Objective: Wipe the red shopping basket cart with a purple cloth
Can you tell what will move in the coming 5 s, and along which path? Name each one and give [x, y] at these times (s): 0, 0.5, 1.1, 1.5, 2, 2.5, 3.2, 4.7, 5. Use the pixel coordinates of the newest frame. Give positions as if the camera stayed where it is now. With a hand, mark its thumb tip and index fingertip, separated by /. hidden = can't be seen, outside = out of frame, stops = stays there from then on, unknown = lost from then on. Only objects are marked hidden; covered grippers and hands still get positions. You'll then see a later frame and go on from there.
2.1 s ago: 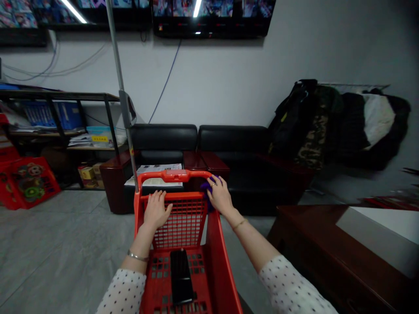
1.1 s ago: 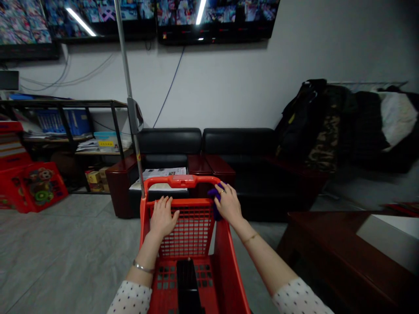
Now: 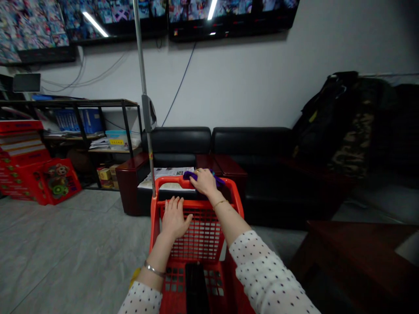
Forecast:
purple cloth: [195, 177] [210, 181] [224, 181] [224, 178] [224, 180] [227, 181] [217, 179] [223, 177] [230, 189]
right hand: [190, 176]/[193, 174] [209, 175]/[212, 177] [229, 192]/[226, 175] [234, 186]/[232, 175] [231, 187]/[229, 174] [235, 193]/[236, 179] [221, 187]/[224, 175] [217, 180]/[223, 174] [230, 195]/[229, 187]

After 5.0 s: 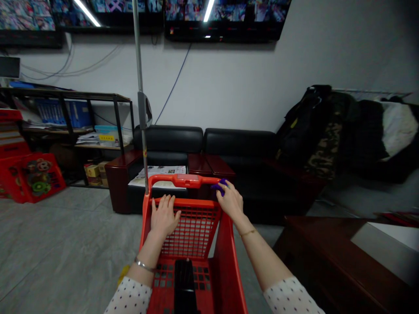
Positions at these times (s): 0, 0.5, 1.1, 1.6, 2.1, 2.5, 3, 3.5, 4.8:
purple cloth: [219, 187] [215, 179] [221, 197] [195, 192] [193, 193] [181, 198] [177, 195] [181, 193] [195, 199]
left hand: [178, 209]/[175, 196] [179, 211]/[174, 196] [179, 207]/[174, 195] [175, 204]/[170, 193] [174, 206]/[173, 194] [173, 207]/[173, 195] [170, 208]/[172, 195] [168, 207]/[171, 195] [172, 201]/[171, 194]
right hand: [219, 192]/[218, 185] [216, 183]/[216, 176] [222, 202]/[222, 194] [197, 196]/[194, 191] [192, 193]/[192, 191] [180, 194]/[182, 195] [178, 197]/[177, 193] [180, 198]/[180, 193] [199, 192]/[199, 191]

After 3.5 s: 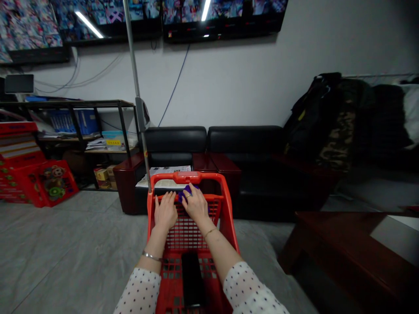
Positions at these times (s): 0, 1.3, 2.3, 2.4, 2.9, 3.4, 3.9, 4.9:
red shopping basket cart: [189, 245] [190, 246] [189, 246] [189, 247] [191, 247] [190, 248] [191, 250] [201, 239]
purple cloth: [185, 192] [199, 197] [198, 200] [207, 205] [199, 201] [208, 206] [200, 199] [169, 202]
left hand: [173, 206]/[176, 194] [176, 200]/[176, 193] [176, 200]/[176, 193] [176, 200]/[176, 193] [173, 201]/[171, 192] [161, 217]/[153, 199] [163, 218]/[150, 199] [160, 221]/[153, 199]
right hand: [184, 196]/[184, 192] [203, 190]/[203, 190] [197, 190]/[199, 191] [187, 193]/[189, 191] [198, 193]/[199, 191] [187, 193]/[189, 192] [202, 192]/[203, 191] [165, 197]/[168, 196]

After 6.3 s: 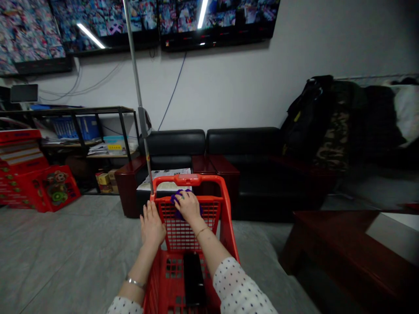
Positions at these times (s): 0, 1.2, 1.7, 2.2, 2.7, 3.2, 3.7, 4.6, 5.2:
red shopping basket cart: [189, 248] [199, 231] [203, 228] [202, 228] [194, 244] [195, 244] [197, 246] [202, 241] [201, 233]
purple cloth: [178, 203] [158, 199] [161, 195] [160, 194] [190, 172] [186, 181] [195, 182] [217, 173] [198, 175]
left hand: [160, 222]/[153, 202] [162, 227]/[152, 202] [163, 229]/[154, 203] [164, 229]/[155, 203] [166, 228]/[154, 203] [167, 224]/[155, 201] [170, 218]/[163, 196] [184, 208]/[177, 191] [183, 210]/[177, 190]
right hand: [176, 199]/[177, 197] [158, 186]/[157, 188] [162, 183]/[162, 186] [163, 183]/[162, 185] [191, 167]/[192, 166] [185, 178]/[187, 176] [194, 179]/[195, 176] [212, 167]/[212, 163] [201, 180]/[197, 171]

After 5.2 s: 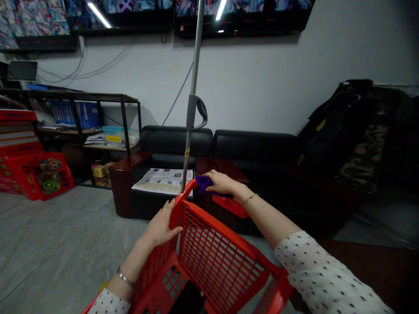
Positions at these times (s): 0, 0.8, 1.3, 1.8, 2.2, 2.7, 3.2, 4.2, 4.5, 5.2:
red shopping basket cart: [202, 263] [204, 260] [208, 262] [206, 258] [206, 258] [209, 258] [211, 263] [211, 262] [211, 258] [207, 271]
purple cloth: [203, 183] [191, 182] [200, 177] [197, 178] [195, 182] [206, 173] [204, 180] [214, 177] [204, 177] [231, 188]
left hand: [180, 227]/[176, 200] [180, 232]/[175, 201] [184, 231]/[181, 200] [185, 231]/[181, 200] [185, 232]/[181, 199] [189, 233]/[185, 199] [190, 233]/[188, 199] [188, 236]/[188, 201] [189, 238]/[187, 202] [178, 236]/[178, 200]
right hand: [206, 190]/[202, 177] [197, 186]/[192, 177] [204, 181]/[200, 173] [198, 183]/[197, 174] [200, 184]/[193, 176] [205, 181]/[207, 173] [208, 180]/[206, 176] [211, 183]/[213, 176] [204, 185]/[203, 177] [228, 190]/[232, 183]

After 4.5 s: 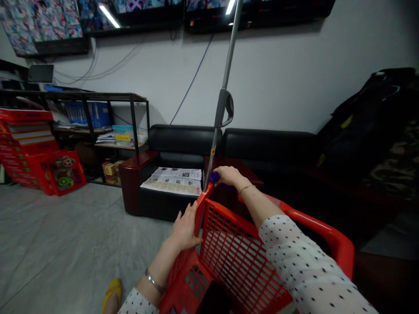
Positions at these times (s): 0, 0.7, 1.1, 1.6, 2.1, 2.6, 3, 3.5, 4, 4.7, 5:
red shopping basket cart: [225, 264] [220, 278] [215, 280] [212, 289] [202, 277] [199, 278] [198, 290] stops
purple cloth: [215, 177] [246, 189] [208, 187] [264, 198] [242, 190] [239, 190] [250, 210] [250, 205] [240, 197] [239, 198] [248, 256]
left hand: [200, 241]/[197, 203] [188, 238]/[188, 201] [180, 245]/[175, 207] [184, 240]/[177, 207] [199, 231]/[192, 203] [195, 234]/[189, 208] [197, 237]/[190, 210] [194, 241]/[188, 212] [193, 238]/[187, 210] stops
right hand: [216, 186]/[214, 177] [242, 192]/[247, 184] [213, 189]/[210, 182] [259, 196]/[268, 187] [249, 196]/[251, 189] [244, 193]/[245, 188] [257, 219]/[258, 207] [251, 210]/[254, 193] [248, 203]/[249, 194] [235, 204]/[238, 192] [252, 273]/[244, 253]

